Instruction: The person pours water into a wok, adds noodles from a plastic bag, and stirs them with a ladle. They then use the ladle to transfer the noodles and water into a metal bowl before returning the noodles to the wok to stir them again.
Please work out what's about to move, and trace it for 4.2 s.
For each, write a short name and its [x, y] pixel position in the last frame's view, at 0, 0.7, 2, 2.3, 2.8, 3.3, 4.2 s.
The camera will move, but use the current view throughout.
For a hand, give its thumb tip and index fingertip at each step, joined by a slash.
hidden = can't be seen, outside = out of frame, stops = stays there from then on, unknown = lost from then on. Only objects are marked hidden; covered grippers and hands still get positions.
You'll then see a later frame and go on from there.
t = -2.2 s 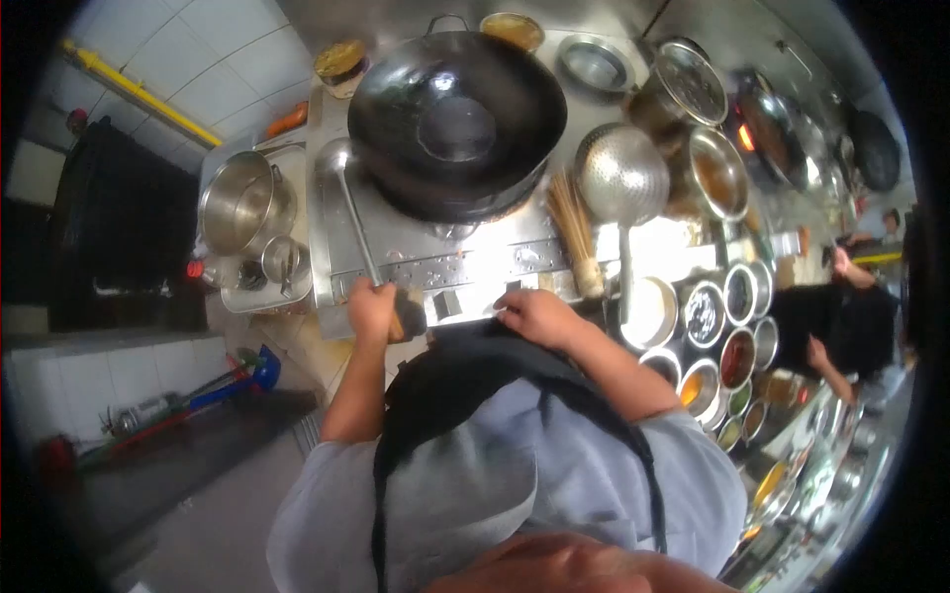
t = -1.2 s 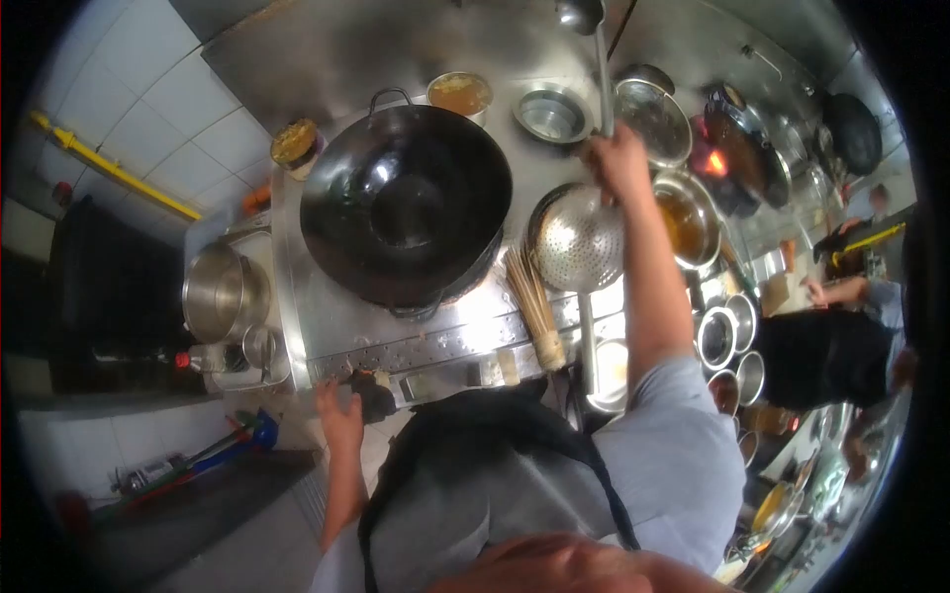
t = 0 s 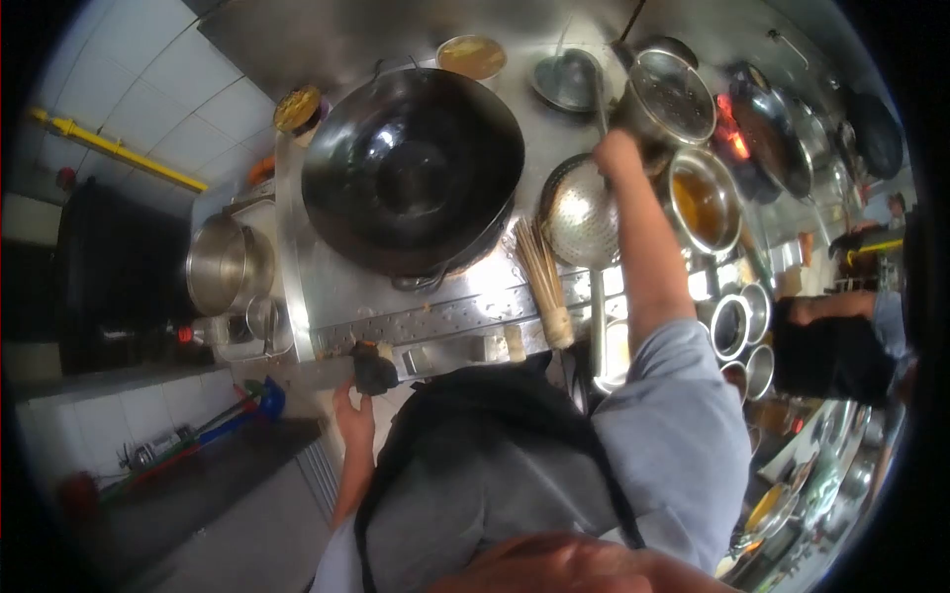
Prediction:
long steel ladle with wooden handle: [600, 104] [587, 123] [350, 304] [400, 292] stops
left hand: [368, 393]/[352, 378] [394, 340]/[390, 325] [381, 373]/[381, 357] [381, 390]/[382, 374] [373, 404]/[373, 391] [379, 408]/[379, 396] [378, 412]/[378, 399]
right hand: [602, 147]/[601, 149] [627, 149]/[621, 152] [415, 353]/[402, 323] [476, 388]/[482, 390] [561, 326]/[556, 322] [546, 338]/[543, 331] [478, 373]/[466, 363]

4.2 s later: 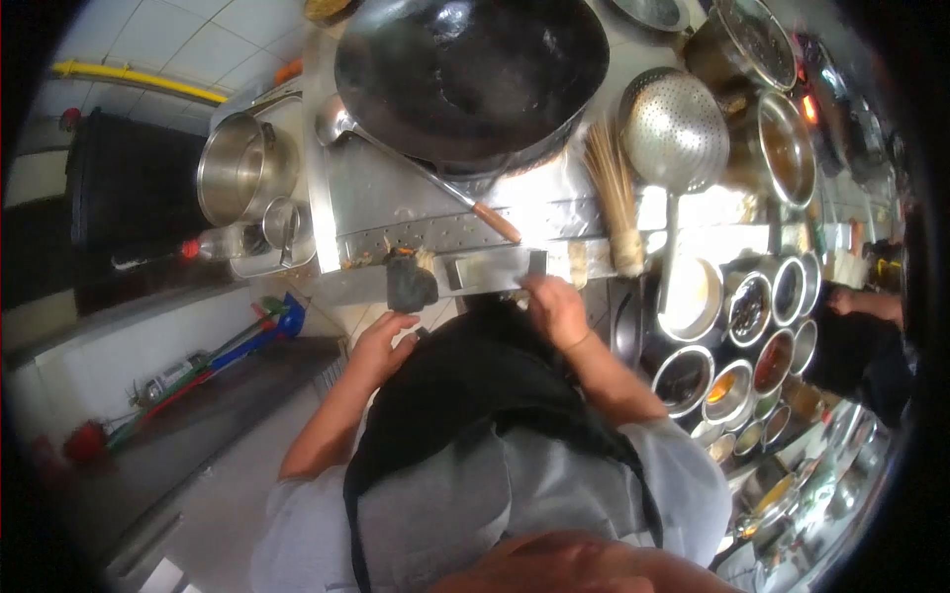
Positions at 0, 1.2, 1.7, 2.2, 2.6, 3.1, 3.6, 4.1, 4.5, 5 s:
long steel ladle with wooden handle: [408, 163] [525, 96] [450, 104] [472, 89] [493, 42] [416, 107] outside [682, 2] [673, 16] [685, 26]
left hand: [414, 335]/[415, 319] [421, 301]/[421, 283] [410, 316]/[408, 301] [404, 320]/[403, 307] [399, 322]/[398, 308] [397, 316]/[395, 301] [391, 317]/[389, 302] [407, 316]/[407, 302] [422, 303]/[420, 285] [502, 180]/[504, 163]
right hand: [538, 294]/[526, 280] [624, 226]/[617, 184] [545, 185]/[548, 190] [545, 157]/[548, 167] [569, 146]/[574, 121] [532, 131]/[535, 160] outside [694, 80]/[698, 68] [691, 21]/[693, 27] [759, 99]/[750, 103]

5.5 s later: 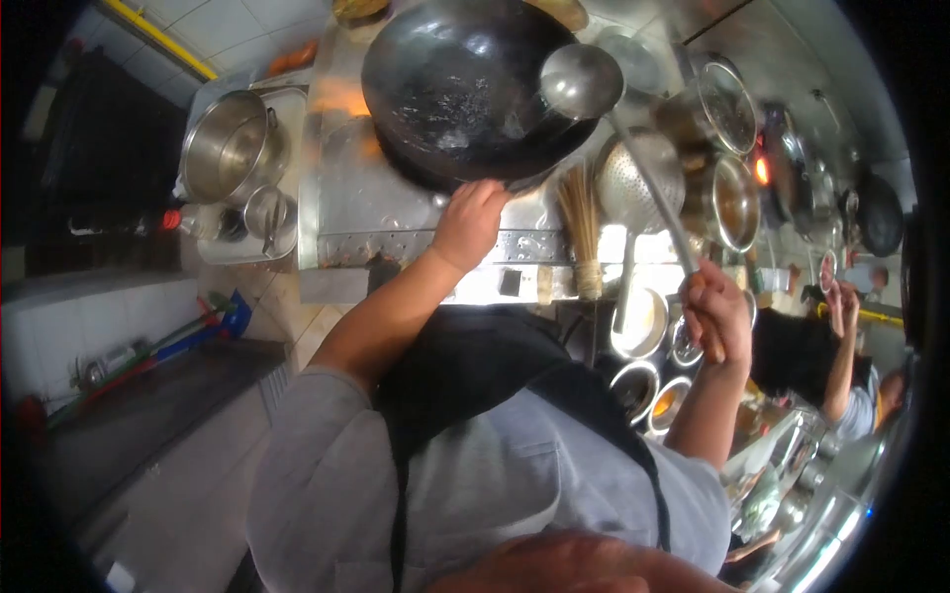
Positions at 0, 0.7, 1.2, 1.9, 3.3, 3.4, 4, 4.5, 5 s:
long steel ladle with wooden handle: [635, 160] [664, 99] [652, 87] [668, 126] [672, 113] [670, 91] [679, 98] [662, 91] [668, 103]
left hand: [498, 203]/[507, 194] [442, 282]/[444, 276] [403, 324]/[403, 317] [398, 303]/[401, 295] [396, 317]/[396, 308] [393, 320]/[391, 312] [414, 325]/[412, 316] [410, 337]/[408, 328] [420, 339]/[417, 329]
right hand: [697, 283]/[682, 262] [671, 151]/[679, 132] [682, 97]/[680, 101] [716, 204]/[705, 200] [672, 179]/[680, 163] [668, 148]/[674, 139] [682, 162]/[689, 147] [661, 124]/[662, 118] [699, 121]/[695, 125]

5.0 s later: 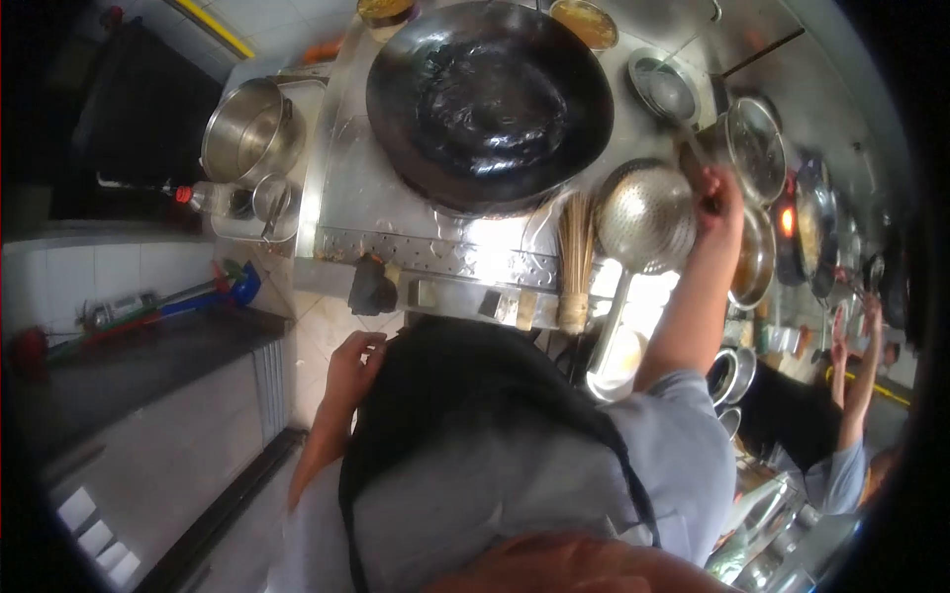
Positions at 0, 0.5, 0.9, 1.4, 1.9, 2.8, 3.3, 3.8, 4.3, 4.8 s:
long steel ladle with wooden handle: [687, 136] [686, 163] [652, 152] [371, 209] [403, 191] stops
large perforated steel skimmer: [646, 231] [646, 231] [646, 231] [646, 231] [646, 231] [695, 157] [690, 161] [644, 230] [646, 220] [646, 220]
left hand: [381, 344]/[381, 334] [365, 325]/[368, 315] [332, 341]/[334, 333] [315, 352]/[317, 344] [337, 345]/[339, 338] [408, 316]/[411, 309] [405, 320]/[408, 313] [414, 312]/[418, 305] [401, 324]/[404, 317] [381, 340]/[382, 334]
right hand: [716, 161]/[711, 165] [725, 251]/[715, 245] [616, 301]/[648, 255] [431, 328]/[414, 281] [538, 286]/[550, 272] [680, 260]/[709, 244] [672, 251]/[701, 237] [618, 302]/[610, 300] [615, 274]/[628, 262] [596, 210]/[598, 212]

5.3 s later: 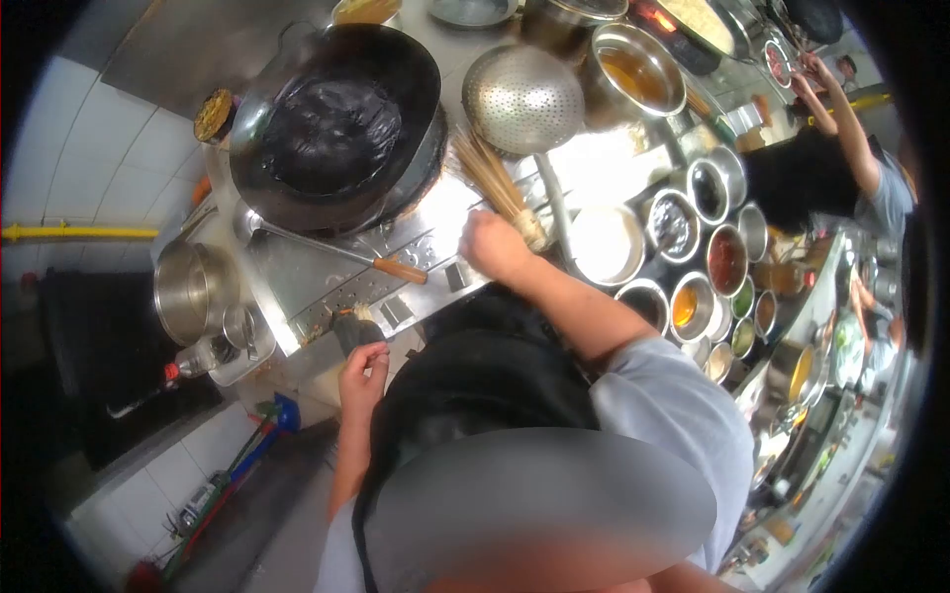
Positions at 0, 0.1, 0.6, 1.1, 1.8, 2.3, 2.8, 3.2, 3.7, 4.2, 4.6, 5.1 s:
long steel ladle with wooden handle: [327, 246] [327, 246] [309, 243] [276, 239] [519, 15] [533, 22] [553, 31] [574, 42] [593, 97] [601, 107] [593, 101] [607, 116]
large perforated steel skimmer: [527, 113] [527, 113] [527, 113] [527, 113] [521, 108] [528, 109] [523, 95] [518, 82] [509, 62] [498, 40] [470, 27] [432, 7]
left hand: [383, 352]/[382, 343] [382, 353]/[382, 342] [363, 383]/[361, 374] [377, 375]/[379, 364] [560, 206]/[552, 209] [575, 194]/[562, 194] unknown
right hand: [469, 241]/[467, 233] [460, 262]/[463, 258] [375, 278]/[370, 254] [386, 317]/[380, 305] [550, 65]/[555, 62] [513, 11]/[519, 15] unknown

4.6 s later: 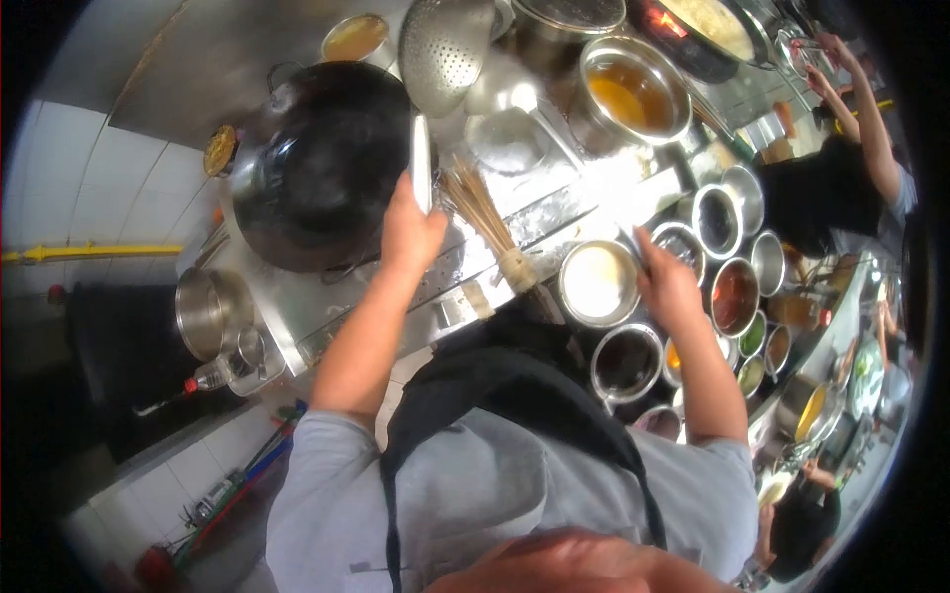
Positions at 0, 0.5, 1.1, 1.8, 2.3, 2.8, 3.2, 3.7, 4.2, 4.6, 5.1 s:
long steel ladle with wooden handle: [561, 145] [582, 160] [593, 106] [476, 34] [473, 41] [404, 112] [383, 185] [334, 345] [384, 358] stops
large perforated steel skimmer: [441, 62] [399, 44] [494, 132] [514, 119] stops
left hand: [440, 207]/[419, 170] [413, 193]/[382, 154] [507, 245]/[507, 229] [425, 370]/[435, 349] [384, 364]/[382, 350] [347, 274]/[342, 265] [347, 348]/[349, 336] [362, 379]/[370, 372] [459, 453]/[473, 441] [579, 552]/[587, 531] [593, 564]/[609, 552]
right hand: [643, 267]/[637, 219] [644, 288]/[645, 242] [614, 246]/[621, 205] [486, 64]/[493, 70] [507, 41]/[499, 49] [491, 149]/[467, 145] [457, 285]/[458, 256] [394, 368]/[375, 345] [545, 432]/[547, 415] [586, 522]/[592, 514] [586, 519]/[592, 515]

